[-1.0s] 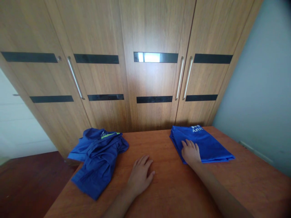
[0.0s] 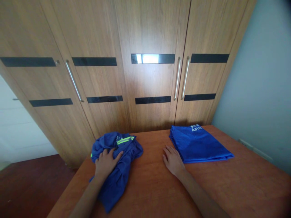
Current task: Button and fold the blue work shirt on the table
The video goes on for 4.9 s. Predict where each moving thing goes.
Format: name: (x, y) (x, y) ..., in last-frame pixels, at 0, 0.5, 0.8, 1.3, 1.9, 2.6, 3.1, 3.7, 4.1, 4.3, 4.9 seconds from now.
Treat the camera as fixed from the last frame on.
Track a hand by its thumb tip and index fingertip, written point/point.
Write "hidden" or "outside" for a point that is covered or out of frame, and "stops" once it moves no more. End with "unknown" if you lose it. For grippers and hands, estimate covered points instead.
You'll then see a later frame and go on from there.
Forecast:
blue work shirt with neon stripes: (115, 162) (145, 166) (142, 166) (134, 164) (145, 167) (147, 166) (146, 164) (145, 168) stops
left hand: (121, 152)/(116, 149) (147, 159)/(144, 154) (127, 148)/(132, 149) unknown
right hand: (164, 155)/(163, 149) (164, 154)/(162, 147) (165, 155)/(164, 145) (172, 150)/(168, 146) (197, 146)/(193, 147) (174, 138)/(171, 136) (179, 136)/(174, 133) (172, 148)/(171, 146) (174, 144)/(169, 142) (175, 138)/(175, 139) (179, 137)/(176, 135)

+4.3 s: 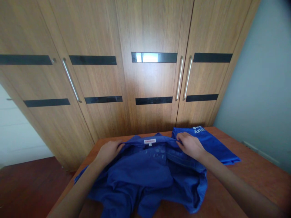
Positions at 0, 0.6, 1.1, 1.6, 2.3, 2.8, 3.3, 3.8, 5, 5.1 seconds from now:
blue work shirt with neon stripes: (146, 172) (149, 174) (148, 174) (148, 171) (149, 174) (148, 172) (148, 175) (149, 176) (146, 152) (146, 161)
left hand: (124, 144)/(124, 146) (126, 152)/(128, 150) (136, 152)/(138, 152) (135, 145)/(136, 147) (127, 153)/(129, 153) (126, 144)/(125, 149) (126, 161)/(127, 158) (130, 158)/(131, 160) unknown
right hand: (179, 141)/(179, 142) (183, 141)/(179, 138) (176, 149)/(173, 142) (171, 137)/(170, 140) (184, 147)/(183, 148) (185, 136)/(181, 136) (185, 136)/(181, 137) (188, 138)/(184, 139) (148, 91)/(146, 86) (145, 108)/(144, 103)

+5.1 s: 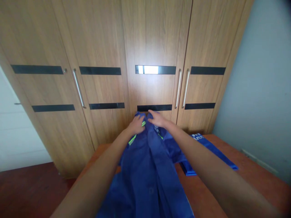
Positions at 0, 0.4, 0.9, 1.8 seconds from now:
blue work shirt with neon stripes: (148, 167) (144, 173) (143, 174) (142, 178)
left hand: (145, 127)/(146, 116) (120, 169)/(121, 160) (102, 185)/(104, 177) (95, 198)/(96, 186)
right hand: (147, 115)/(146, 111) (172, 161)/(167, 154) (175, 175)/(173, 177) (183, 179)/(179, 174)

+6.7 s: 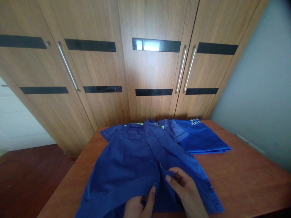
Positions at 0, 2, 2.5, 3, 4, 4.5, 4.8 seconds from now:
right hand: (166, 177)/(166, 175) (163, 190)/(156, 191) (162, 189)/(158, 192) (161, 189)/(159, 195) (159, 182)/(155, 188) (159, 202)/(152, 198) (159, 203)/(154, 207)

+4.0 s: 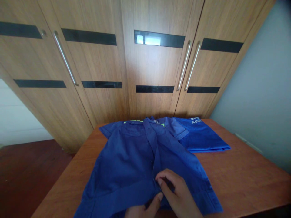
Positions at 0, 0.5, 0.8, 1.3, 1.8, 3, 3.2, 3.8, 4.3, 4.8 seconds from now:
blue work shirt with neon stripes: (149, 160) (149, 162) (149, 163) (148, 159) (149, 155) stops
right hand: (159, 179)/(156, 185) (159, 199)/(151, 195) (159, 200)/(153, 204) (152, 162)/(150, 166) (157, 169)/(151, 159) (157, 169)/(153, 154) (157, 167)/(153, 154) (157, 168)/(150, 158) (154, 164)/(154, 157) (155, 163)/(153, 165)

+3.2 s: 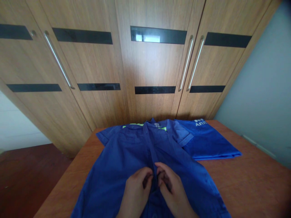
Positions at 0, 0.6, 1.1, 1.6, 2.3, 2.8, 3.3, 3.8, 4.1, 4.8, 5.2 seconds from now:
left hand: (149, 177)/(155, 178) (153, 179)/(156, 181) (152, 176)/(153, 180) (149, 184)/(152, 179) (145, 153)/(148, 154) (154, 160)/(151, 167) (151, 184)/(155, 181) (150, 184)/(156, 181) (149, 183)/(154, 182) (148, 182)/(153, 177) (151, 178)/(153, 178)
right hand: (160, 181)/(155, 166) (159, 182)/(151, 169) (157, 177)/(156, 168) (157, 175)/(155, 177) (154, 154)/(151, 146) (155, 152)/(152, 146) (154, 151)/(151, 145) (153, 152)/(150, 146) (153, 150)/(152, 150) (155, 176)/(155, 180) (157, 173)/(155, 175)

